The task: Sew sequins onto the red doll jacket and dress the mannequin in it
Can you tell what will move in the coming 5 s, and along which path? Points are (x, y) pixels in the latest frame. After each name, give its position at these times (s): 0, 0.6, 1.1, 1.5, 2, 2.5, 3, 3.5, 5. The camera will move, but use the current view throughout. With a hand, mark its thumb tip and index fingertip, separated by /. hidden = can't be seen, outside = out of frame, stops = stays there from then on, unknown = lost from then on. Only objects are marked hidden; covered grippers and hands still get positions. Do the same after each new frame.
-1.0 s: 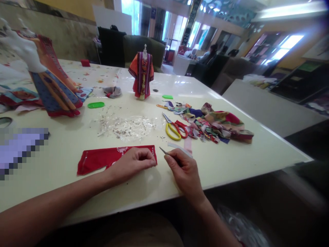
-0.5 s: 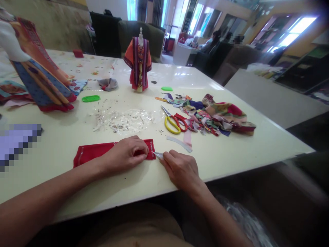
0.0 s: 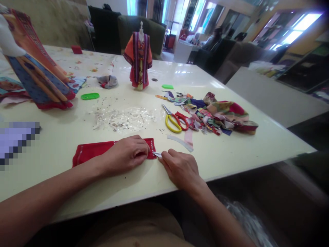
small metal thread snips: (159, 155) (161, 156) (161, 159) (165, 159) (167, 154) (159, 150) stops
left hand: (147, 154)/(148, 160) (150, 162)/(150, 164) (147, 156)/(151, 160) (146, 160)/(148, 164) (149, 146)/(148, 151) (149, 144)/(149, 150) (150, 145)/(147, 150) (150, 145)/(146, 150) (151, 145)/(149, 151)
right hand: (163, 158)/(166, 162) (164, 158)/(168, 161) (164, 163)/(167, 165) (168, 163)/(172, 166) (167, 159)/(168, 159) (160, 157)/(158, 151) (159, 157)/(158, 154) (158, 156)/(159, 149) (159, 156)/(160, 152)

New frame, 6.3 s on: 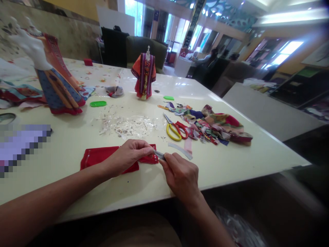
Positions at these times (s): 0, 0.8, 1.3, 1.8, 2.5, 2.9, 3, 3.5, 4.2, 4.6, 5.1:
small metal thread snips: (161, 156) (166, 156) (166, 163) (163, 164) (162, 163) (164, 164) (168, 163) (159, 167) (162, 168) (163, 166) (164, 155)
left hand: (155, 150)/(152, 155) (154, 152)/(152, 159) (154, 155)/(152, 160) (153, 161)/(154, 165) (155, 165)/(155, 168) (157, 167)/(153, 171) (157, 167)/(154, 171) (155, 166)/(156, 170) (148, 152)/(149, 154) (148, 163)/(148, 167) (148, 163)/(147, 168)
right hand: (162, 160)/(163, 160) (166, 161)/(165, 163) (169, 166)/(172, 171) (166, 167)/(169, 171) (164, 166)/(167, 169) (167, 167)/(170, 170) (170, 166)/(173, 169) (162, 173)/(158, 162) (164, 173)/(160, 161) (164, 170)/(162, 157) (163, 159)/(164, 160)

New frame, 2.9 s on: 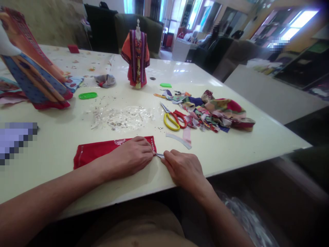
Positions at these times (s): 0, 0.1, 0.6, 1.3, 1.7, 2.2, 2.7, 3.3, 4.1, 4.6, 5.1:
small metal thread snips: (161, 156) (165, 154) (156, 160) (159, 160) (160, 158) (161, 147) (158, 147) stops
left hand: (154, 160)/(150, 163) (154, 160)/(151, 164) (151, 159)/(153, 163) (142, 145)/(144, 147) (143, 156)/(145, 160) (143, 156)/(143, 161) stops
right hand: (165, 158)/(168, 161) (168, 157)/(171, 160) (159, 165)/(155, 154) (161, 165)/(157, 153) (162, 162)/(159, 149) (160, 151)/(161, 152) stops

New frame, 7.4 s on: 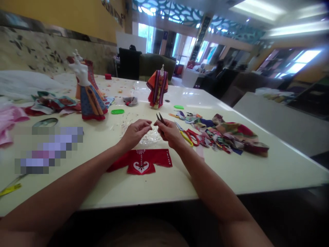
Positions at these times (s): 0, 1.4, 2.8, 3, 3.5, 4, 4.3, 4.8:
small metal thread snips: (161, 119) (152, 128) (115, 141) (116, 141) (118, 142) stops
left hand: (151, 127)/(151, 131) (133, 128)/(135, 128) (105, 140)/(109, 143) (105, 140)/(110, 143) (106, 140)/(111, 144) (108, 143)/(112, 144) (109, 143)/(109, 145) (108, 144)/(107, 148)
right hand: (155, 121)/(155, 126) (152, 131)/(152, 133) (116, 143)/(122, 144) (116, 144)/(122, 144) (117, 144)/(119, 146) (116, 144)/(117, 147) (116, 144)/(117, 147) (118, 144)/(121, 147)

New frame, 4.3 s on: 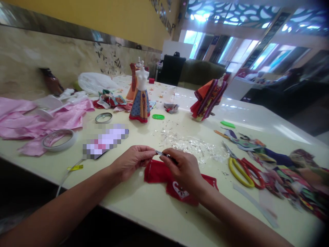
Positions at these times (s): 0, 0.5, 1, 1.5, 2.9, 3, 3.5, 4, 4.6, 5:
small metal thread snips: (163, 154) (165, 153) (165, 156) (158, 163) (160, 167) (160, 167) (161, 167) (168, 163) (215, 148) (210, 147)
left hand: (158, 154)/(156, 155) (156, 153)/(153, 157) (156, 143)/(147, 148) (151, 151)/(150, 152) (151, 157)/(150, 158) (151, 155)/(150, 157) (152, 147)/(149, 152) (166, 139)/(158, 143) (181, 132)/(177, 134) (181, 131)/(177, 135)
right hand: (163, 156)/(162, 159) (164, 156)/(165, 159) (165, 158)/(165, 160) (159, 164)/(165, 169) (162, 168)/(167, 172) (162, 168)/(167, 172) (162, 169)/(168, 173) (166, 167)/(171, 167) (212, 146)/(213, 148) (208, 147)/(211, 150)

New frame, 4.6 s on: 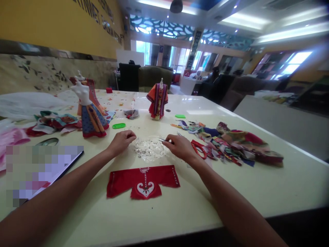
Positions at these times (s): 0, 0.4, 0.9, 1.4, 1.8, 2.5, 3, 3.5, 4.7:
small metal thread snips: (167, 141) (165, 141) (165, 143) (168, 138) (174, 136) (171, 145) stops
left hand: (137, 137)/(135, 139) (137, 136)/(135, 141) (141, 147)/(143, 148) (140, 147)/(140, 149) stops
right hand: (163, 141)/(166, 142) (163, 142)/(167, 143) (163, 144)/(166, 145) (167, 139)/(171, 141) (173, 136)/(177, 139) (172, 145)/(176, 147) stops

